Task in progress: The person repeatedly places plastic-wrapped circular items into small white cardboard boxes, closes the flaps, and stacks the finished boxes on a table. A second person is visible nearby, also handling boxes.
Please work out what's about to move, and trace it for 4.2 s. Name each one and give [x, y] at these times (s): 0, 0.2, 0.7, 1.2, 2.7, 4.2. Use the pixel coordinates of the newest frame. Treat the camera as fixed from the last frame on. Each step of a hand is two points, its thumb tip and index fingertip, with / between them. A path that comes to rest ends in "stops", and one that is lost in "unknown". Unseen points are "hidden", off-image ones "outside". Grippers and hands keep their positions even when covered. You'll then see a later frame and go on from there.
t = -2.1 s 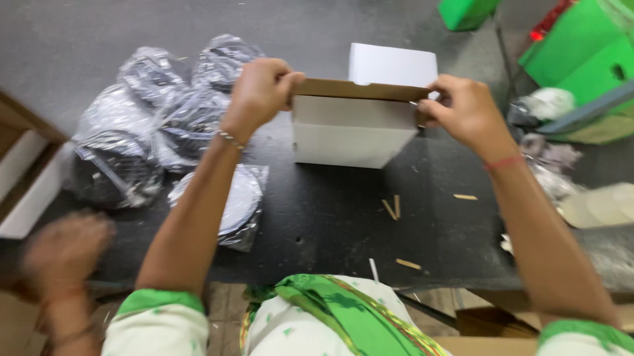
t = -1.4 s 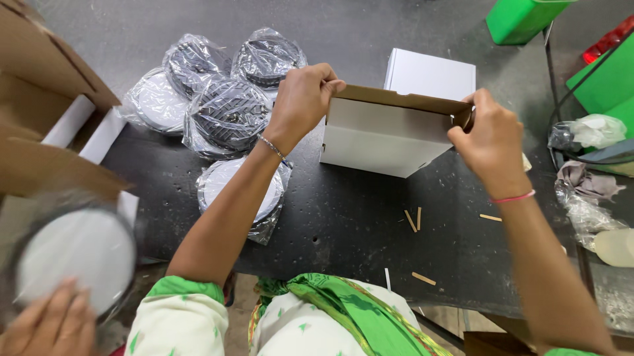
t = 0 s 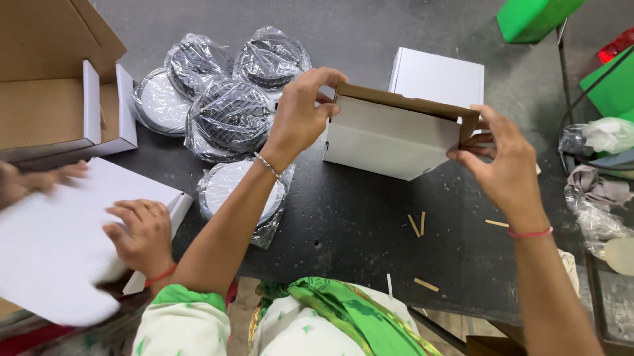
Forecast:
white cardboard box: [398, 131] [399, 111] [393, 105] [379, 127] [380, 143] outside
left hand: [335, 110]/[342, 79] [337, 92]/[346, 62] [334, 85]/[339, 58] [319, 98]/[328, 76] [319, 130]/[322, 87] outside
right hand: [455, 151]/[473, 106] [452, 132]/[472, 86] [445, 126]/[464, 81] [433, 132]/[461, 87] [434, 148]/[491, 99] outside

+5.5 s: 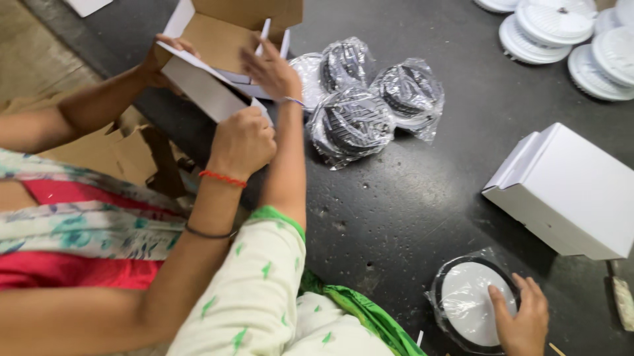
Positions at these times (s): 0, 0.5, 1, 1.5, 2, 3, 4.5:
white cardboard box: [226, 35] [261, 37] [317, 42] [482, 188] [500, 201] [464, 242] [490, 222]
plastic-wrapped round light: [475, 302] [520, 300] [506, 302] [581, 318] [465, 240] hidden hidden
right hand: [491, 289]/[516, 275] [532, 307]/[548, 298] [519, 311]/[529, 307] [614, 336]/outside [463, 276]/[469, 266] [515, 301]/[518, 266] [593, 252]/[589, 240]

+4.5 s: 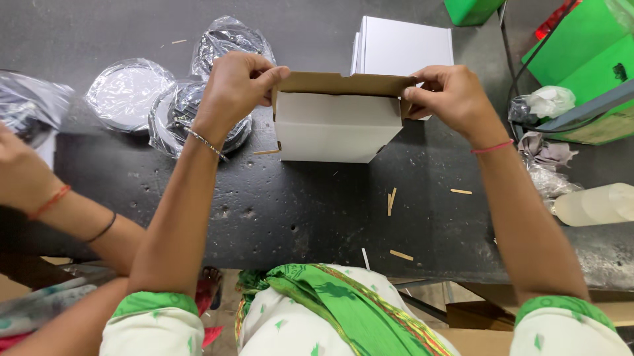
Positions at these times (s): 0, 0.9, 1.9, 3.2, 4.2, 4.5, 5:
white cardboard box: [339, 117] [364, 95] [372, 77] [359, 107] [354, 115] [375, 94] [363, 114]
left hand: [286, 69]/[281, 78] [315, 52]/[306, 60] [321, 61]/[310, 36] [326, 122]/[299, 76] [322, 154]/[293, 128] [319, 155]/[319, 156] [335, 168]/[299, 109]
right hand: [409, 92]/[405, 85] [435, 80]/[428, 70] [432, 83]/[435, 51] [431, 122]/[434, 124] [404, 120]/[409, 109] [419, 106]/[425, 104] [407, 100]/[405, 90]

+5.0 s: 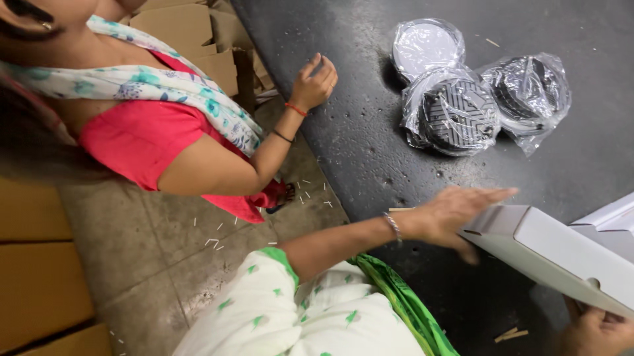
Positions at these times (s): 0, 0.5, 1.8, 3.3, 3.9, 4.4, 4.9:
white cardboard box: [614, 225] [614, 225] [614, 225] [328, 197] [246, 41] outside hidden
white cardboard box: [555, 255] [557, 310] outside [359, 164] outside outside hidden
white cardboard box: outside outside outside [317, 206] [258, 62] outside hidden
plastic-wrapped round light: [427, 49] [427, 49] [427, 49] [427, 49] [427, 49] [427, 49] [360, 18]
left hand: [469, 253]/[504, 188] [485, 278]/[534, 263] [462, 219]/[468, 184] [268, 158]/[263, 139] [308, 96]/[308, 89] outside outside
right hand: [599, 287]/[609, 278] [610, 336]/[586, 308] outside [383, 221]/[386, 210] [318, 128]/[320, 119] [382, 226]/[377, 220] [330, 196]/[331, 191]

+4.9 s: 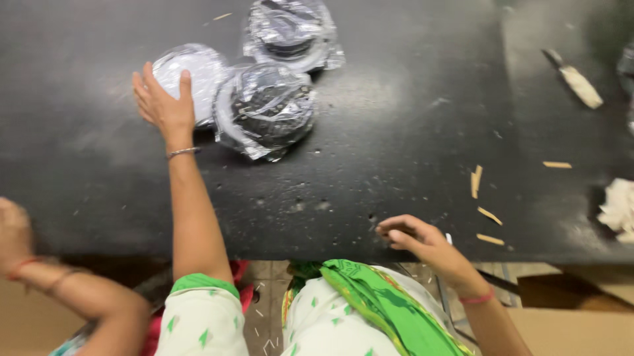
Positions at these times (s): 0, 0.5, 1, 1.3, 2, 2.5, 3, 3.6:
plastic-wrapped round light: [190, 83] [185, 81] [193, 93] [214, 88] [468, 76] [518, 57] stops
stack of plastic-wrapped round lights: [266, 109] [266, 109] [275, 123] [284, 129] [607, 134] [633, 110] stops
plastic-wrapped round light: [290, 33] [290, 33] [290, 33] [290, 33] [290, 33] [290, 33] [294, 22] [356, 62]
left hand: [183, 69]/[134, 55] [205, 78]/[156, 53] [217, 91]/[167, 61] [240, 97]/[199, 70] [488, 90]/[493, 55] [515, 11]/outside outside [365, 69]/[335, 30]
right hand: [395, 236]/[382, 229] [376, 229]/[372, 217] [302, 121]/[312, 110] [305, 126]/[323, 102] outside outside [519, 169]/[533, 146] [495, 315]/[494, 311]

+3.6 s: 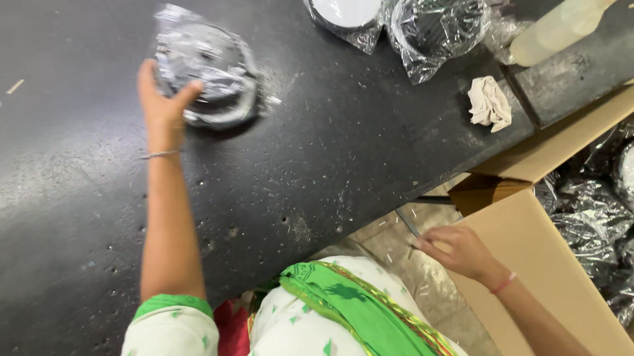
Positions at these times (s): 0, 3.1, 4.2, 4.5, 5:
white cardboard box: hidden hidden [237, 229] [135, 229] [276, 155]
plastic-wrapped round light: [208, 71] [510, 98] [510, 98] [510, 98] [434, 110]
large brown carton: [580, 218] outside outside outside outside
left hand: [202, 83]/[153, 56] [407, 152]/[407, 143] [385, 246]/[379, 238] [175, 253]/[174, 244] [367, 181]/[337, 149]
right hand: [415, 245]/[415, 241] [586, 231]/[583, 221] [545, 247]/[490, 217] [506, 257]/[470, 222] [470, 103]/[472, 103]

